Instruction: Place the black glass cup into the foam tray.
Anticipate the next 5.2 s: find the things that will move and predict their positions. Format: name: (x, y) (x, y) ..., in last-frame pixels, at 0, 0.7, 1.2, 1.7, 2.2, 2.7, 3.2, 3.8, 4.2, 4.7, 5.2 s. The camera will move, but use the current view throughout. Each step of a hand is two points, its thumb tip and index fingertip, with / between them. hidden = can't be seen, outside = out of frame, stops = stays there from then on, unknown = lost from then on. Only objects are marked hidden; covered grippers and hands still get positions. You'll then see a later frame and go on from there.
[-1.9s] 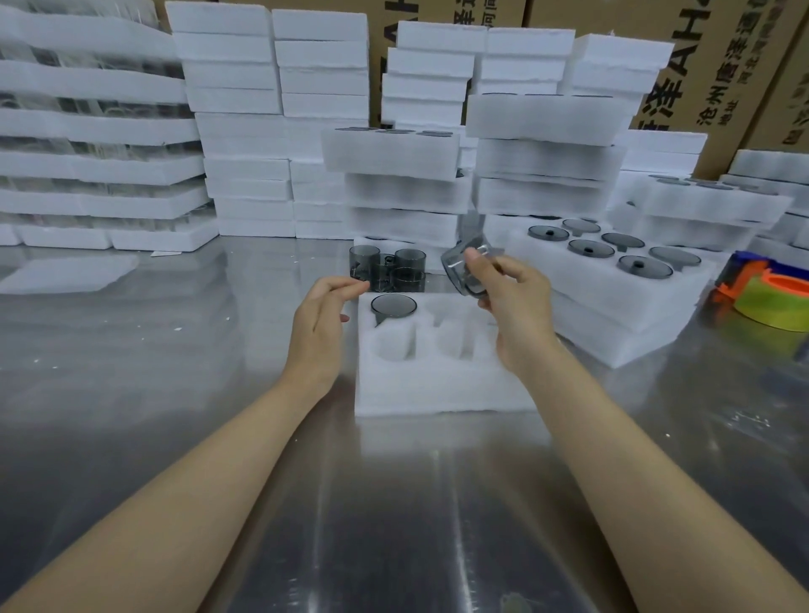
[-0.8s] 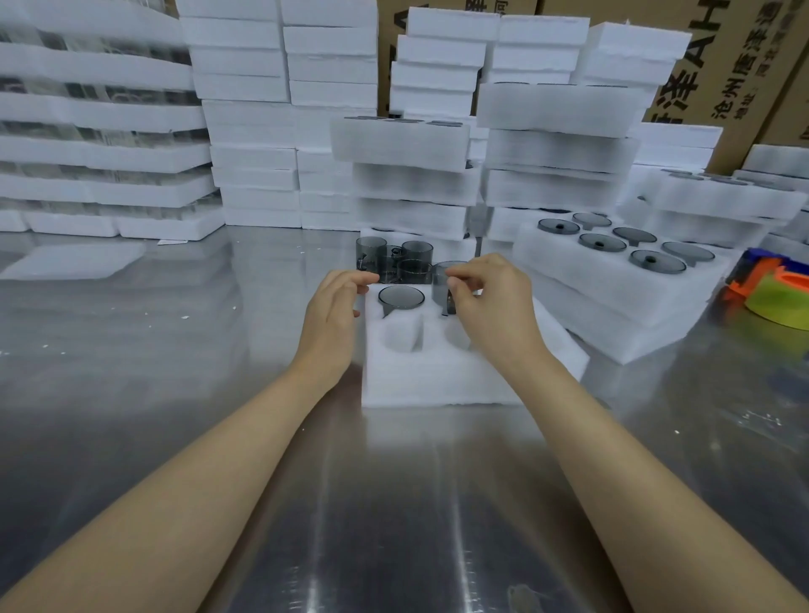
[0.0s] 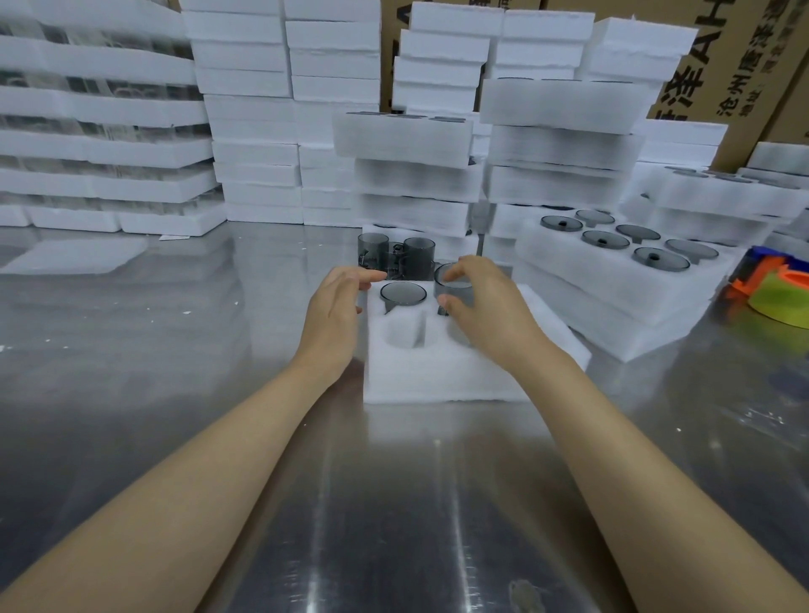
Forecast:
smoky black glass cup: (454, 288) (451, 296) (451, 296) (437, 290) stops
smoky black glass cup: (412, 267) (412, 267) (412, 267) (412, 267) (365, 257) (398, 269) (394, 298) (430, 252) (439, 260) (520, 265) (492, 275)
left hand: (348, 275)/(385, 276) (344, 294)/(364, 273) (366, 294)/(371, 290) (387, 286)/(391, 290) (334, 272)/(337, 261) (353, 257)/(362, 245) (365, 259)/(373, 239) (392, 290)/(393, 273) (406, 301)/(410, 278) (332, 264)/(356, 252) (332, 270)/(344, 270)
right hand: (444, 290)/(443, 271) (418, 304)/(429, 283) (432, 296)/(440, 302) (438, 297)/(457, 319) (437, 370)/(422, 305) (412, 286)/(431, 245) (394, 333)/(399, 278) (430, 286)/(434, 241) (429, 293)/(452, 214) (504, 280)/(527, 235) (505, 288)/(490, 283)

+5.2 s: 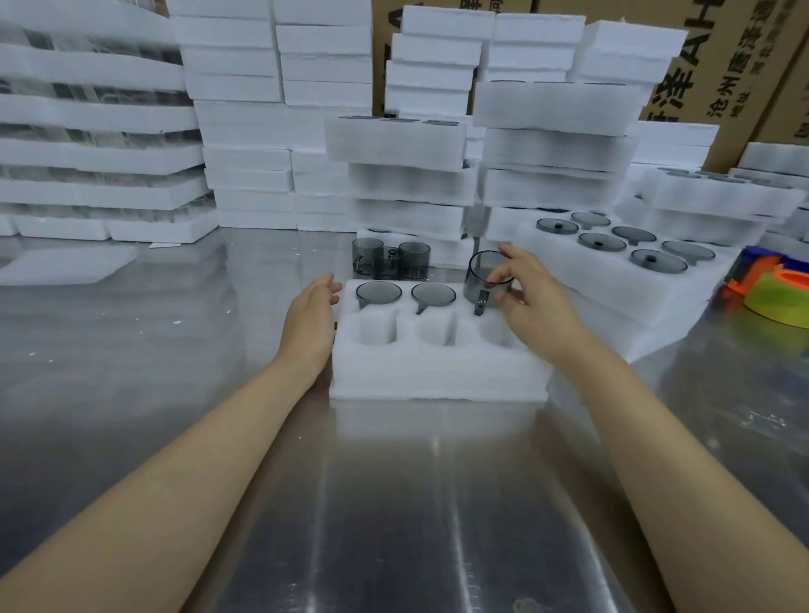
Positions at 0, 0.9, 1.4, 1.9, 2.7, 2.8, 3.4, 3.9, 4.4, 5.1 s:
smoky black glass cup: (489, 279) (488, 284) (481, 294) stops
smoky black glass cup: (369, 257) (369, 257) (369, 257) (369, 257) (366, 254) (364, 254) (277, 273) (390, 282) (394, 286) (381, 317)
left hand: (326, 277)/(338, 277) (331, 286)/(356, 287) (324, 291)/(337, 286) (343, 287)/(341, 278) (351, 263)/(349, 270) (343, 263)/(341, 272) (237, 286)/(251, 278) (361, 249)/(381, 244) (364, 238)/(394, 244) (383, 281)/(390, 296)
right hand: (502, 292)/(487, 288) (488, 280)/(483, 253) (465, 300)/(460, 281) (472, 297)/(473, 268) (483, 301)/(468, 296) (485, 300)/(469, 295) (492, 294)/(478, 293) (412, 314)/(400, 252) (406, 319)/(406, 296) (416, 318)/(391, 285)

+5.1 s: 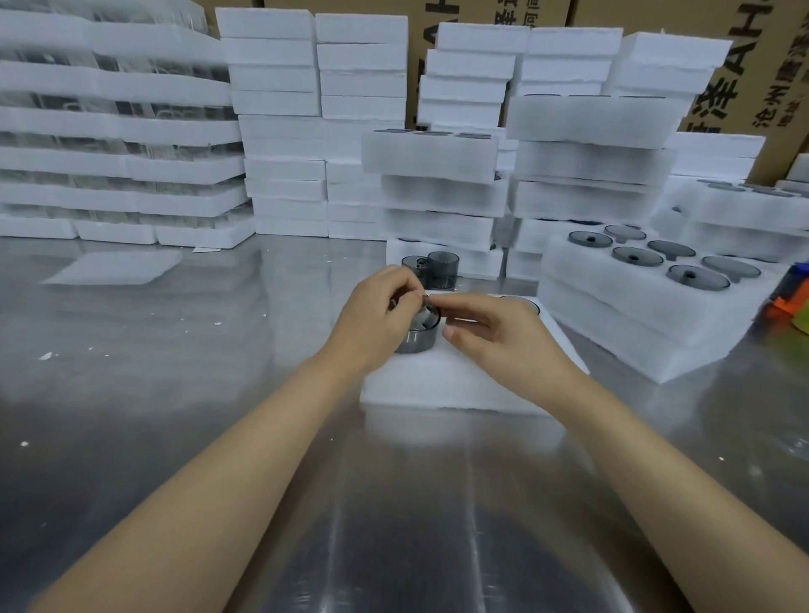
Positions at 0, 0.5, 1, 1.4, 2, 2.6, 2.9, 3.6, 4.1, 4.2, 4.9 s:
smoky black glass cup: (415, 268) (415, 268) (415, 268) (415, 268) (415, 268) (408, 272) (365, 267) (462, 300) (462, 305) (462, 303) (483, 290)
left hand: (415, 291)/(421, 305) (412, 285)/(403, 306) (414, 297)/(424, 310) (418, 307)/(417, 281) (380, 312)/(383, 309) (403, 287)/(402, 282) (371, 284)/(365, 273) (452, 324)/(453, 238) (454, 329)/(455, 268) (456, 328)/(455, 266) (464, 321)/(459, 260)
right hand: (447, 328)/(424, 295) (429, 350)/(407, 299) (417, 345)/(407, 325) (402, 385)/(407, 317) (457, 297)/(461, 327) (452, 304)/(445, 328) (463, 302)/(444, 310) (480, 329)/(463, 270) (480, 331)/(461, 270) (475, 332)/(460, 270) (512, 262)/(482, 282)

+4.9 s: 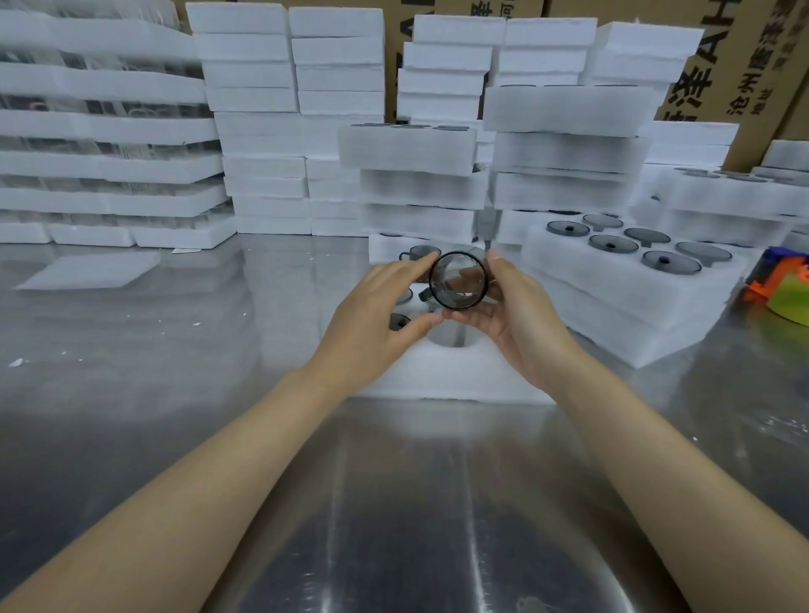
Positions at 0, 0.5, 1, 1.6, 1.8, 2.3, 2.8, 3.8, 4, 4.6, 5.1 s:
smoky black glass cup: (458, 281) (456, 299) (447, 319) (450, 325) (451, 325) (449, 330) (439, 320) stops
smoky black glass cup: (422, 257) (422, 257) (422, 257) (422, 257) (422, 257) (422, 257) (422, 257) (422, 257) (419, 255) (389, 250) (307, 211)
white six-slot foam tray: (451, 346) (451, 346) (451, 346) (451, 346) (451, 346) (451, 346) (451, 346) (451, 346) (451, 346) (451, 346) (413, 339)
left hand: (441, 312)/(434, 252) (412, 305)/(430, 266) (405, 306)/(437, 284) (398, 313)/(441, 292) (397, 313)/(441, 296) (397, 315)/(443, 310) (322, 300)/(338, 284) (398, 265)/(406, 246) (393, 267)/(399, 257) (360, 272)/(362, 272) (298, 248)/(298, 250)
right hand: (487, 251)/(457, 272) (455, 279)/(470, 307) (435, 329)/(459, 335) (439, 318)/(458, 341) (447, 311)/(449, 333) (441, 337)/(435, 320) (517, 280)/(508, 268) (508, 298)/(503, 276) (509, 297)/(503, 277) (513, 286)/(511, 282) (473, 317)/(477, 286)

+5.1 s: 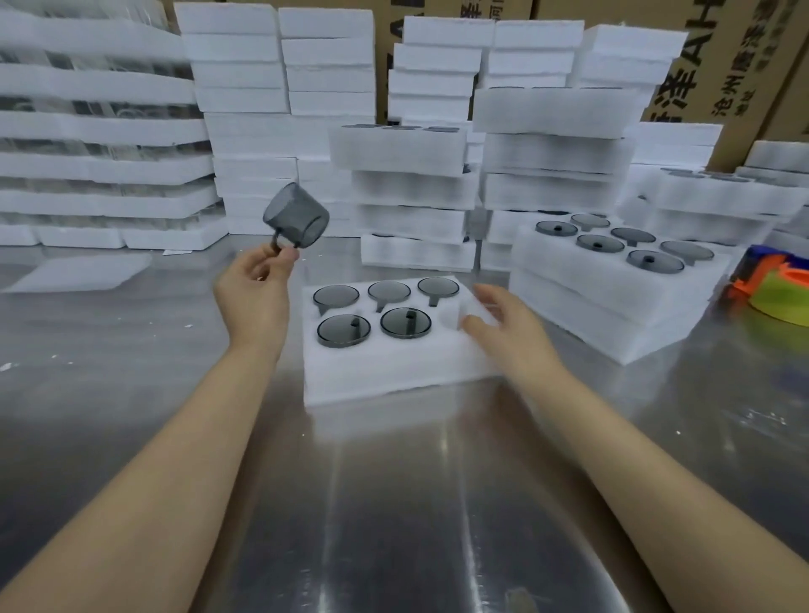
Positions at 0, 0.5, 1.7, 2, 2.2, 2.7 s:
smoky black glass cup: (296, 215) (440, 279) (494, 271) (466, 283) (460, 287) (459, 293)
white six-slot foam tray: (404, 339) (405, 321) stops
left hand: (290, 250)/(290, 251) (395, 291)/(397, 280) (407, 334)/(420, 301) stops
right hand: (464, 316)/(468, 286) (438, 314)/(454, 239) (493, 280)/(487, 291) (480, 300)/(471, 291) (467, 303)/(465, 297) (471, 306)/(464, 298)

